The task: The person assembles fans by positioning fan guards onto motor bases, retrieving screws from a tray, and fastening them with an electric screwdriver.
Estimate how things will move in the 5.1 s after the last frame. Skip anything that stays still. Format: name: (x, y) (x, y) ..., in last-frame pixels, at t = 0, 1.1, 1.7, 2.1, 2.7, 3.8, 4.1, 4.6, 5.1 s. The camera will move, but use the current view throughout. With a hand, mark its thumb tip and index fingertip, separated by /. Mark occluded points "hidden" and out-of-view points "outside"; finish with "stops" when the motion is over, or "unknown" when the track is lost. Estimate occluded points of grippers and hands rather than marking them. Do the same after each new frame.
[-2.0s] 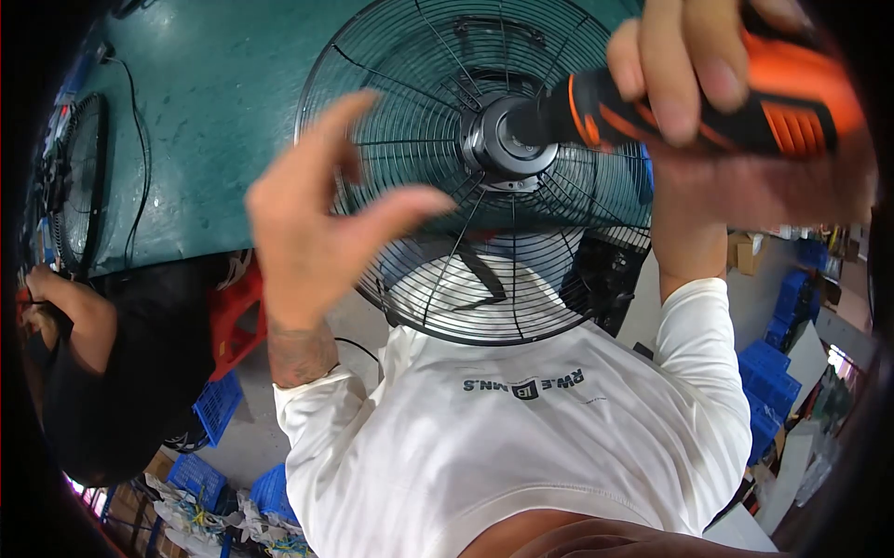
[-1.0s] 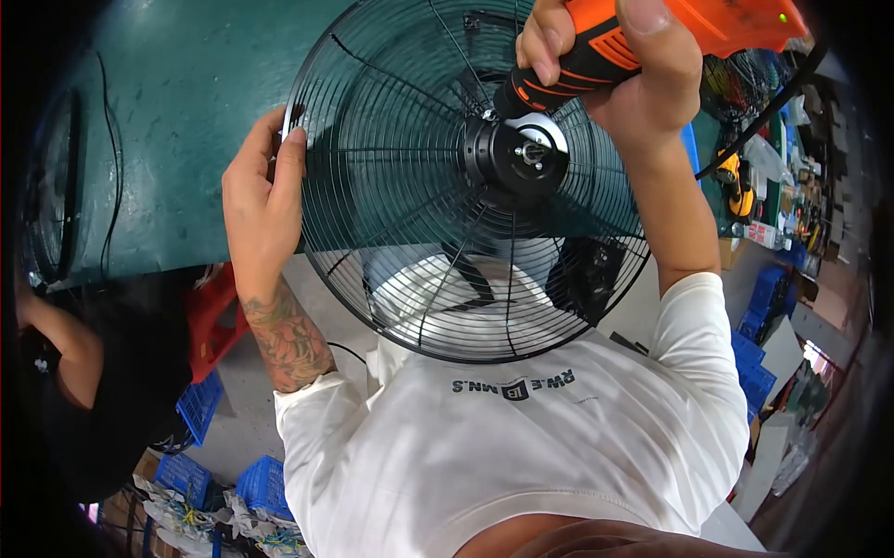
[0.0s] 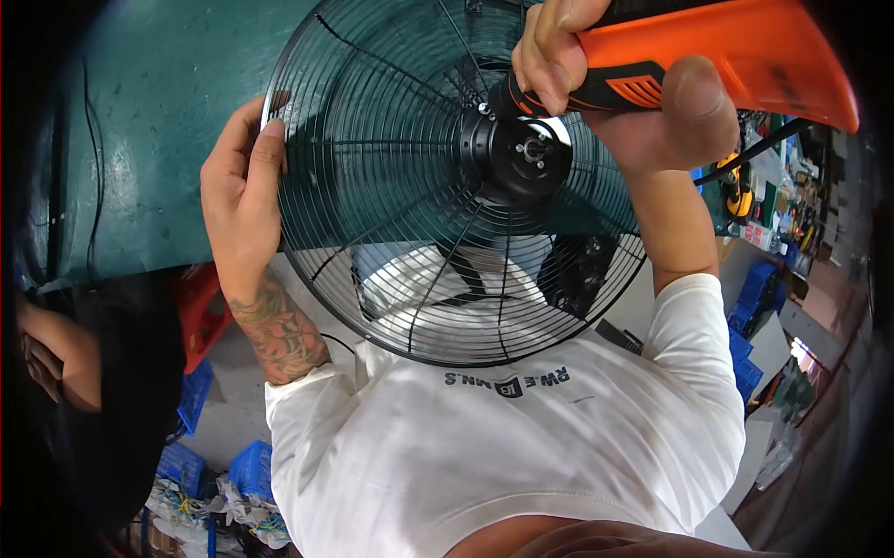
orange and black electric screwdriver: (657, 67) (783, 226) (737, 367) (722, 389) (714, 374) (665, 271) (640, 260) (627, 267) (711, 328)
small silver screw: hidden hidden (476, 225) (478, 229) (486, 219) (484, 189) stops
left hand: (273, 122)/(284, 99) (467, 232)/(501, 202) (533, 292)/(522, 279) (521, 293)/(504, 284) (509, 286)/(509, 277) (188, 221)/(174, 163) (191, 179)/(191, 139) (159, 192)/(206, 177) (449, 262)/(455, 254)

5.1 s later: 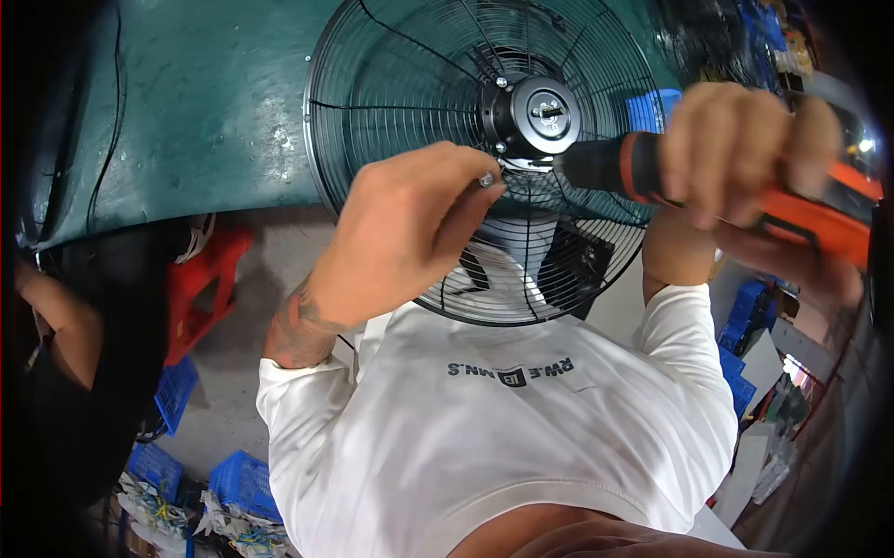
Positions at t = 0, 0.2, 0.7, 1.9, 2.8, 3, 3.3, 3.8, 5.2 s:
orange and black electric screwdriver: (726, 181) (730, 249) (718, 263) (711, 174) (721, 113) (737, 116) (733, 91) (722, 84) (813, 58)
black wire fan guard with motor base: (528, 119) (528, 119) (528, 119) (505, 129) (485, 123) (470, 123) (458, 124) (450, 123) (494, 112)
small silver screw: (485, 180) (499, 200) (495, 217) (558, 159) (565, 154) stops
left hand: (478, 185)/(484, 177) (506, 214)/(518, 198) (523, 243)/(535, 216) (344, 89)/(309, 51) (320, 71)/(314, 31) (320, 73)/(314, 33) (319, 72)/(311, 32) (323, 70)/(312, 29) (341, 175)/(362, 136)
right hand: (816, 314)/(804, 186) (832, 336)/(840, 327) (791, 338)/(781, 302) (756, 259)/(699, 151) (773, 97)/(732, 57) (773, 107)/(724, 70) (752, 89)/(705, 74) (741, 84)/(688, 58) (812, 70)/(762, 15)

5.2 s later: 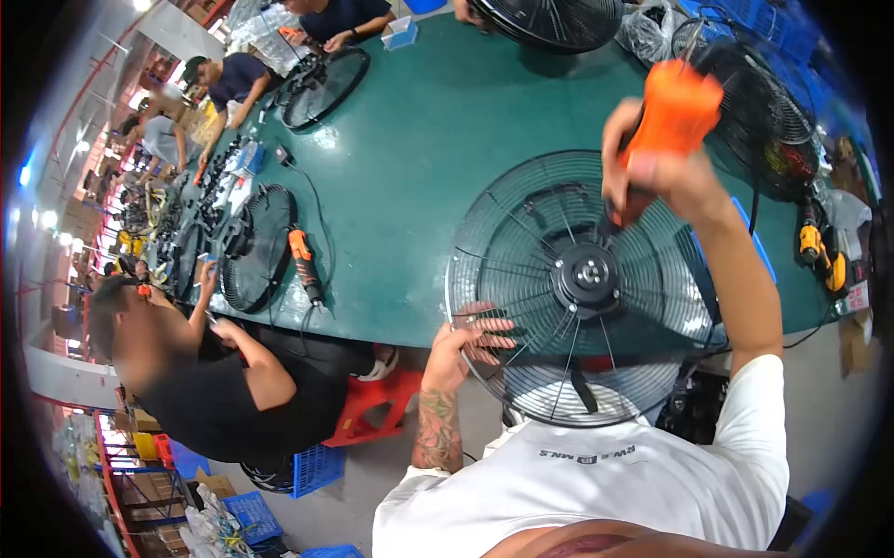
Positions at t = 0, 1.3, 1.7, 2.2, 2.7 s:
orange and black electric screwdriver: (657, 139) (576, 203) (572, 211) (561, 212) (792, 210)
black wire fan guard with motor base: (584, 279) (587, 279) (589, 280) (585, 279) (477, 209)
left hand: (476, 328)/(491, 306) (485, 329)/(499, 306) (484, 330)/(497, 305) (485, 326)/(501, 304) (408, 305)/(422, 273)
right hand: (635, 168)/(617, 152) (545, 204)/(546, 190) (540, 204)/(542, 190) (532, 209)/(528, 180) (838, 194)/(807, 158)

